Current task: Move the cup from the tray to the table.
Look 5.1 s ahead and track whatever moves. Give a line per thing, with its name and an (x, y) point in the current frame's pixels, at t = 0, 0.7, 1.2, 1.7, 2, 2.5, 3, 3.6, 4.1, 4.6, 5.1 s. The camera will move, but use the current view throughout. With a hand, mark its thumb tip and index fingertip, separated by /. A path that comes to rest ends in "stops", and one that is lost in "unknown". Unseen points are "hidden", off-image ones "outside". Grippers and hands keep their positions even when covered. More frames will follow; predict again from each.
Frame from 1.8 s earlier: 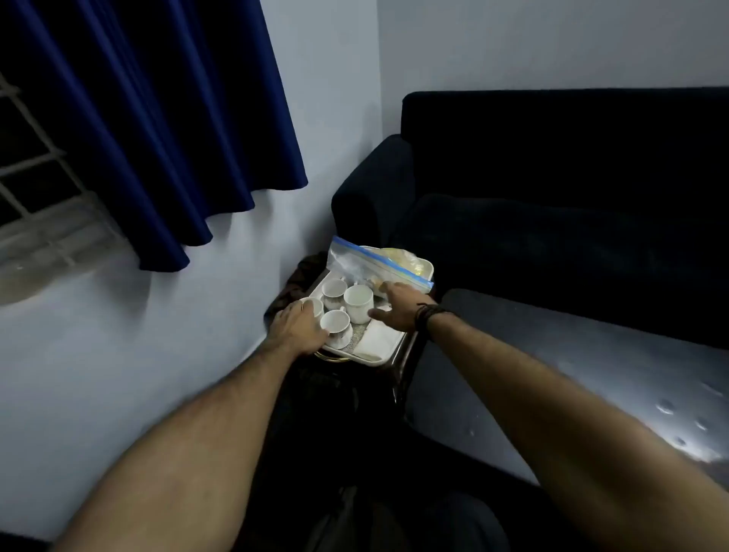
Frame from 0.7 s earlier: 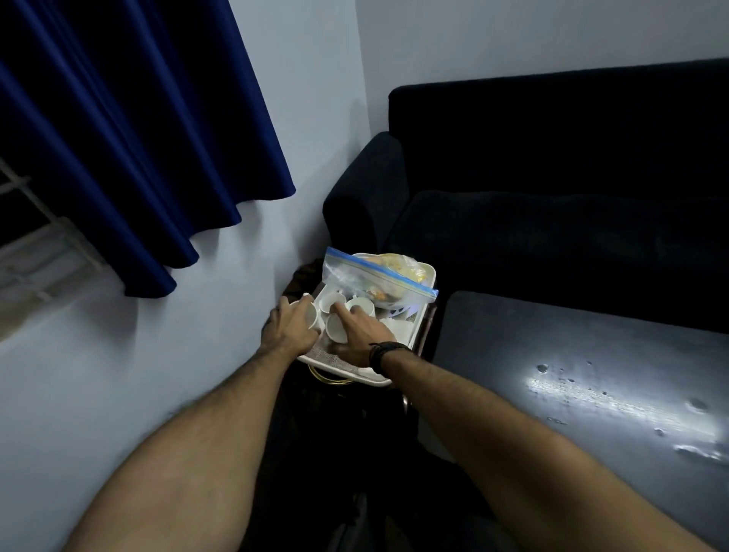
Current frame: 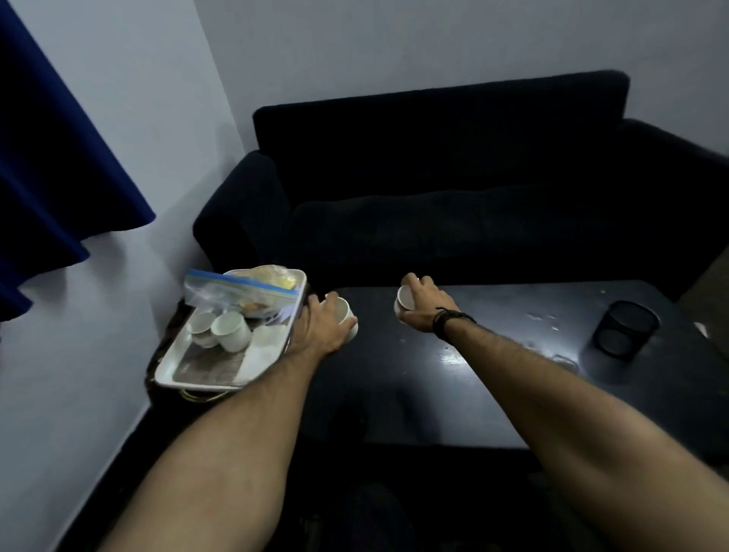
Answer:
white straight-sided mug: (343, 316) (406, 348) stops
rounded white patterned cup: (406, 302) (445, 347) (452, 346) stops
small rounded white cup: (204, 328) (204, 328) (204, 328) (204, 328) (204, 328) (204, 328) (204, 328) (202, 328) (223, 314) (357, 282) (406, 289)
white straight-sided mug: (231, 331) (231, 331) (231, 331) (231, 331) (231, 331) (231, 331) (231, 331) (228, 335) (261, 302) (433, 274) (452, 288)
left hand: (355, 316)/(334, 296) (426, 357)/(394, 335) (421, 361)/(403, 340) (423, 359)/(404, 338) (419, 362)/(380, 327) (267, 353)/(245, 338) (203, 350)/(179, 336) (213, 341)/(197, 323) (243, 319)/(213, 303) (372, 282)/(348, 279) (417, 291)/(397, 285)
right hand: (394, 307)/(405, 288) (434, 351)/(446, 330) (441, 352)/(456, 333) (441, 351)/(455, 330) (437, 345)/(461, 317) (325, 342)/(339, 311) (222, 355)/(235, 319) (215, 350)/(233, 317) (241, 322)/(265, 286) (419, 287)/(438, 261) (440, 298)/(457, 280)

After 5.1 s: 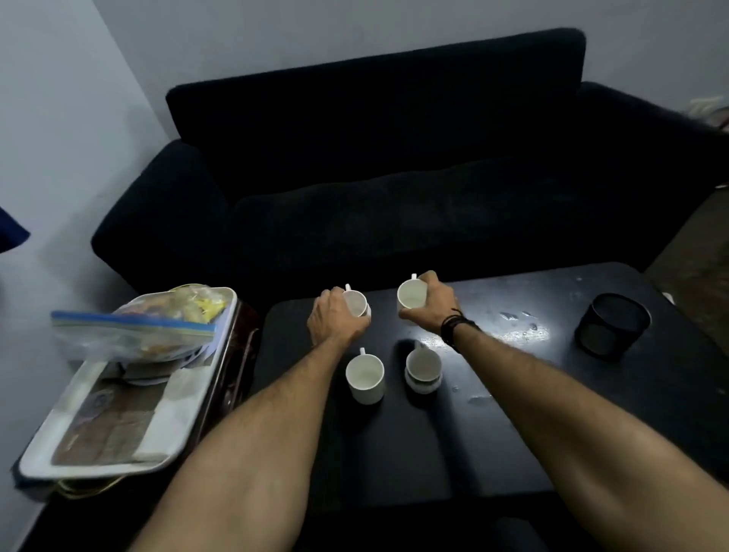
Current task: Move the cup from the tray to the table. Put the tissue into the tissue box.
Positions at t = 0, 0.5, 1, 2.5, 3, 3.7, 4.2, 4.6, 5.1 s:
small rounded white cup: (355, 305) (367, 326) stops
white straight-sided mug: (412, 297) (409, 319) (407, 319) (411, 323) stops
folded white tissues: (174, 412) (174, 412) (174, 412) (177, 404) (180, 357) (404, 313) (659, 288) (651, 303) (623, 307)
left hand: (369, 306)/(345, 300) (380, 332)/(359, 321) (384, 338)/(352, 319) (162, 432)/(146, 430) (180, 398)/(177, 383) (402, 337)/(398, 349) (534, 365)/(514, 354) (525, 383)/(503, 352) (514, 399)/(494, 372)
right hand: (398, 311)/(418, 286) (399, 330)/(414, 307) (394, 332)/(415, 307) (173, 432)/(206, 415) (181, 388)/(188, 390) (427, 329)/(436, 320) (715, 293)/(702, 284) (695, 296)/(679, 282) (636, 306)/(668, 269)

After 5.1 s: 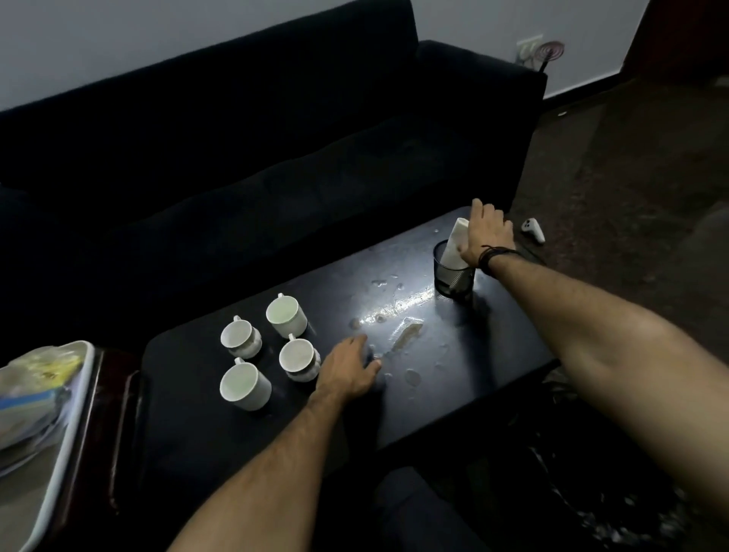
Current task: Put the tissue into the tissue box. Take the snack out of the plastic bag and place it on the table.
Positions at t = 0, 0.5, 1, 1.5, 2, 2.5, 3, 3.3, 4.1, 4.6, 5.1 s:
clear zip bag with blue seal: (32, 407) (32, 407) (32, 407) (32, 407) outside (15, 373) (119, 434) (134, 438) (170, 410) (172, 415) (178, 441)
yellow snack packet: (51, 369) (51, 369) (51, 369) (51, 369) (40, 368) (114, 341) (175, 401) (182, 412) hidden hidden hidden
left hand: (379, 360)/(364, 341) (309, 365)/(291, 345) (76, 478)/(22, 472) (78, 544)/outside (88, 536)/outside (9, 498)/outside (10, 494)/(15, 517) (61, 474)/(51, 510) (122, 459)/(126, 485) (115, 467)/(119, 470) (129, 473)/(107, 493)
right hand: (462, 246)/(478, 208) (348, 290)/(351, 250) (158, 401)/(160, 345) (24, 456)/(23, 387) outside outside (92, 407)/(71, 411) (108, 414)/(157, 386) (140, 451)/(145, 473) (114, 473)/(152, 490) (169, 452)/(198, 466)

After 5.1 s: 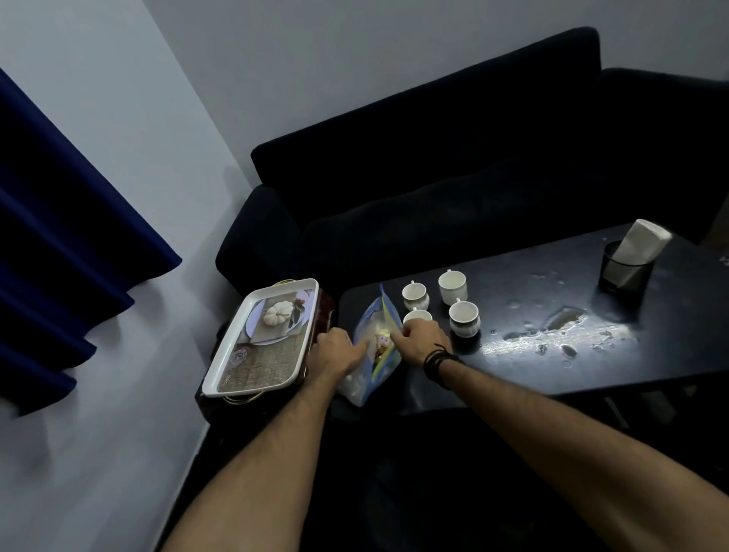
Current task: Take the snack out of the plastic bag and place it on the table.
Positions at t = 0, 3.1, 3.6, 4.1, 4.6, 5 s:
clear zip bag with blue seal: (375, 347) (407, 386) (393, 383) (368, 369) (276, 322) (270, 349)
yellow snack packet: hidden hidden (383, 340) (364, 319) (395, 288) (392, 344)
orange and maroon snack packet: hidden hidden (369, 360) (348, 351) (368, 308) (360, 361)
green snack packet: hidden hidden hidden hidden (397, 336) (382, 383)
left hand: (367, 339)/(349, 351) (361, 384)/(359, 381) (341, 355)/(335, 367) (324, 342)/(326, 352) (210, 362)/(214, 376) (203, 379)/(214, 376)

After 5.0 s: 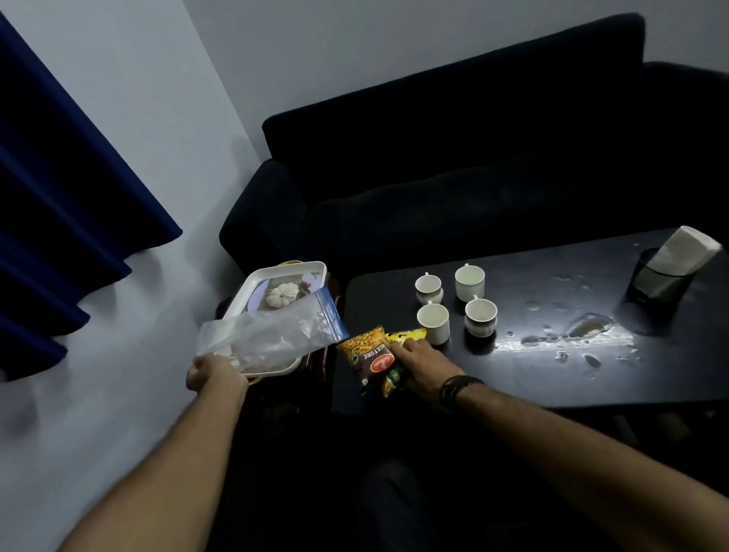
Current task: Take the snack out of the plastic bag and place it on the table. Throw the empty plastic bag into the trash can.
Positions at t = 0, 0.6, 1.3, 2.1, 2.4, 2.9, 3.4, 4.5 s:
clear zip bag with blue seal: (273, 333) (311, 344) (319, 313) (422, 291) (487, 291) (667, 324) outside outside
green snack packet: (391, 379) (408, 365) stops
left hand: (201, 360)/(213, 357) (270, 348)/(267, 354) (281, 317)/(288, 307) (409, 262)/(412, 266) (476, 273)/(469, 264) (650, 312)/(627, 313) outside/(725, 439) (678, 397)/(661, 379)
right hand: (402, 376)/(387, 342) (398, 380)/(392, 334) (370, 299)/(366, 307) (462, 279)/(435, 277) (494, 306)/(480, 285) (626, 336)/(634, 297) outside outside

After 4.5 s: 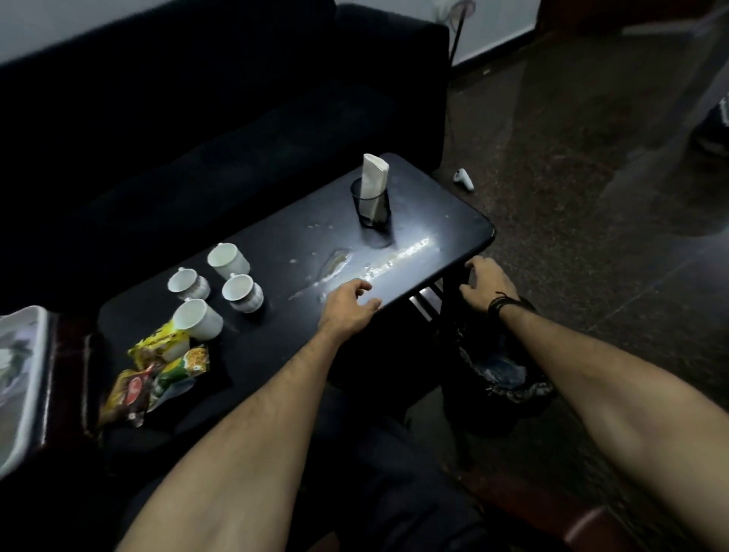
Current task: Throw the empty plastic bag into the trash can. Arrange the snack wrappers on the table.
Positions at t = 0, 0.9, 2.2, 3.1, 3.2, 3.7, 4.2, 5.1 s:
yellow snack packet: (160, 345) (145, 349) (157, 325) (132, 319) (134, 321) (115, 324) stops
orange and maroon snack packet: (129, 395) (119, 395) (117, 383) (135, 382) (134, 382) (126, 383) (129, 383) (121, 385)
green snack packet: (179, 372) (179, 372) (179, 372) (179, 372) (179, 372) (179, 372) (180, 375) (161, 353)
left hand: (378, 300)/(371, 290) (127, 392)/(92, 398) (123, 390)/(108, 374) (135, 390)/(125, 372) (135, 390)/(126, 371) (140, 385)/(123, 370) (133, 395)/(121, 374) (128, 394)/(111, 378)
right hand: (463, 287)/(471, 269) (159, 362)/(149, 349) (130, 353)/(136, 321) (101, 340)/(100, 318) (116, 338)/(109, 316) (109, 347)/(102, 330) (163, 401)/(162, 393) (150, 373)/(148, 341)

